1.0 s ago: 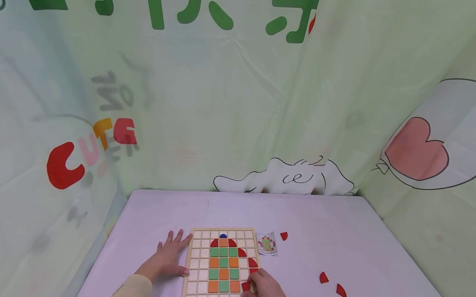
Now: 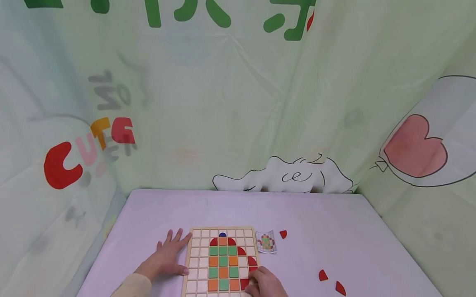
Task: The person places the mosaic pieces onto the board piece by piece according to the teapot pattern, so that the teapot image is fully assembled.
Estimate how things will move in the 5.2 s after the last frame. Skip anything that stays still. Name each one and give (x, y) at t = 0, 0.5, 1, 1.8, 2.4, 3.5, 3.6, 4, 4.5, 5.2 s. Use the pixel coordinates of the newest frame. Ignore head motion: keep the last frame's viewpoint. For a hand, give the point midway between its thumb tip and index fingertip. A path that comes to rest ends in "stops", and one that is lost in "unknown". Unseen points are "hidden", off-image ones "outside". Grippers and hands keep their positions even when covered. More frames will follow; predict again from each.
red quarter-circle mosaic piece: (323, 276) (323, 276) (323, 276) (323, 276) (323, 276) (309, 279) (307, 279) (306, 279) (287, 273) (233, 264)
right hand: (256, 284) (257, 284) (256, 284) (292, 280) (331, 279) (316, 279) (315, 279) (315, 279) (296, 274) (242, 264)

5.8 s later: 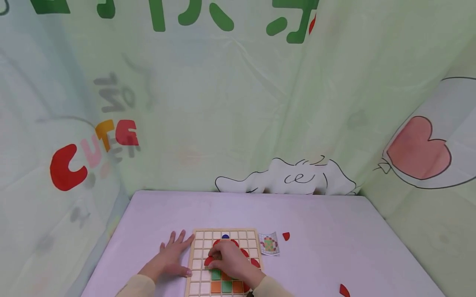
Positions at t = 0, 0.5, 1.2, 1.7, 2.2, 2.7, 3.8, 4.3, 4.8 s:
red quarter-circle mosaic piece: (209, 262) (196, 262) stops
red quarter-circle mosaic piece: (344, 290) (344, 290) (344, 290) (344, 290) (344, 290) (344, 290) (344, 291) (338, 289) (332, 287)
right hand: (219, 261) (207, 262) (209, 262) (210, 260) (220, 255) (269, 252) (350, 282) unknown

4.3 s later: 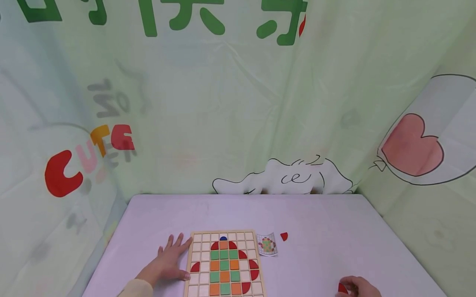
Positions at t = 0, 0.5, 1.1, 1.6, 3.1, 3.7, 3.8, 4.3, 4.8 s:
red quarter-circle mosaic piece: (336, 288) (330, 286) (303, 277) (272, 269) (206, 264) stops

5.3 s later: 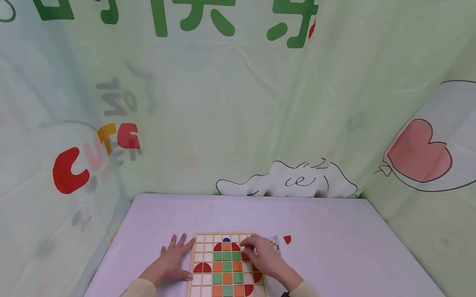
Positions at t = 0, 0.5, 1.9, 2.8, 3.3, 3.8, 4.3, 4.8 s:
red quarter-circle mosaic piece: (287, 239) (288, 239) (292, 245) (293, 248) (269, 254) (238, 265) (216, 271) (207, 279)
right hand: (252, 248) (300, 235) (304, 245) (303, 250) (278, 256) (247, 266) (224, 271) (217, 282)

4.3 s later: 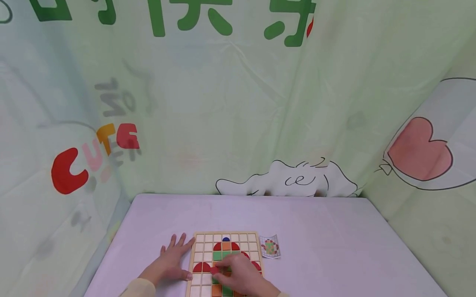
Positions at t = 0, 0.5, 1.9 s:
red quarter-circle mosaic piece: (215, 271) (207, 278) (207, 278)
right hand: (223, 271) (216, 281) (217, 279)

